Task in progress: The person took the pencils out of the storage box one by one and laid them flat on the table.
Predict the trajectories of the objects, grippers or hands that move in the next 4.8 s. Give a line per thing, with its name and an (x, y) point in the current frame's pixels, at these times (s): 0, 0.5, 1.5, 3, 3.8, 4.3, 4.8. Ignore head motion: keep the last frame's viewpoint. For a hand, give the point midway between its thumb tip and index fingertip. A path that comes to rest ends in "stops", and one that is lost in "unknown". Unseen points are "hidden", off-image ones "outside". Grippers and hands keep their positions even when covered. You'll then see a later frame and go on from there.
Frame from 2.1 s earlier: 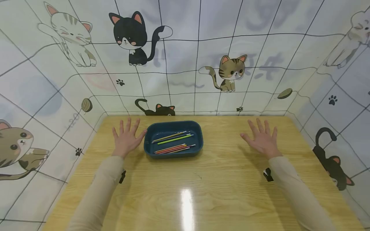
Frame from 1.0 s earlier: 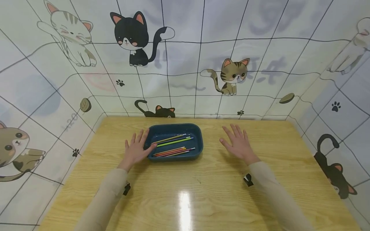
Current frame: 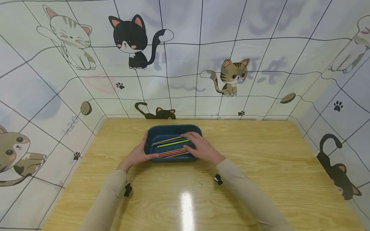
short yellow pencil: (172, 153) (172, 153) (172, 153) (169, 142) (181, 135) (199, 132) (212, 130)
right hand: (185, 142) (176, 146) (167, 151) (171, 145) (189, 138) (206, 134) (216, 132)

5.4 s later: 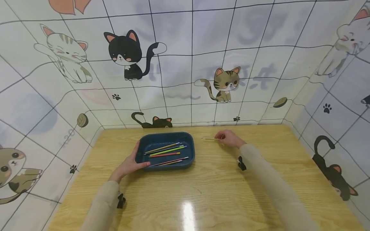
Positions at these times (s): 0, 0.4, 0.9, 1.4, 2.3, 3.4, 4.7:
right hand: (219, 140) (218, 139) (217, 137) (217, 136) (204, 135) (174, 155) (171, 160)

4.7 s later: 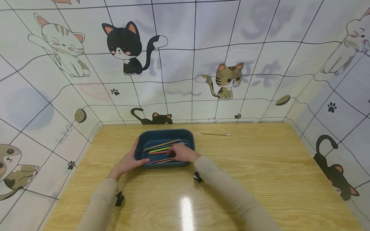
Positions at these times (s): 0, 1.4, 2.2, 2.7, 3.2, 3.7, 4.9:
dark red striped pencil: (165, 160) (163, 147) (178, 141) (191, 140) (202, 140) (211, 137) (215, 140)
right hand: (171, 158) (172, 149) (189, 144) (202, 142) (213, 141) (221, 138) (224, 140)

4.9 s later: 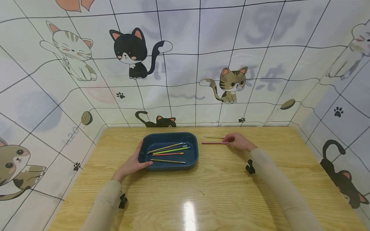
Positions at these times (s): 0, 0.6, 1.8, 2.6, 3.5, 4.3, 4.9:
right hand: (227, 143) (226, 143) (225, 141) (201, 145) (180, 156) (171, 161) (172, 159)

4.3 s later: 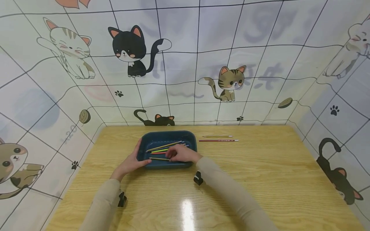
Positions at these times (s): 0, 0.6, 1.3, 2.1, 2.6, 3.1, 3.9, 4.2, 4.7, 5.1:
yellow pencil with eraser: (164, 159) (163, 157) (162, 157) (168, 146) (176, 144) (192, 142) (214, 142) (214, 143) (217, 145) (216, 146)
right hand: (170, 159) (171, 158) (170, 158) (177, 150) (186, 148) (203, 147) (223, 144) stops

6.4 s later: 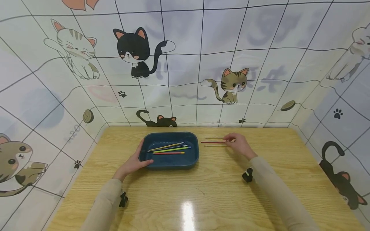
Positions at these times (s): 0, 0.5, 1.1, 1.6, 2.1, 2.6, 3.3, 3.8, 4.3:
right hand: (227, 141) (216, 143) (199, 146) (192, 147) (184, 148) (178, 149) (172, 150) (172, 152) (174, 153)

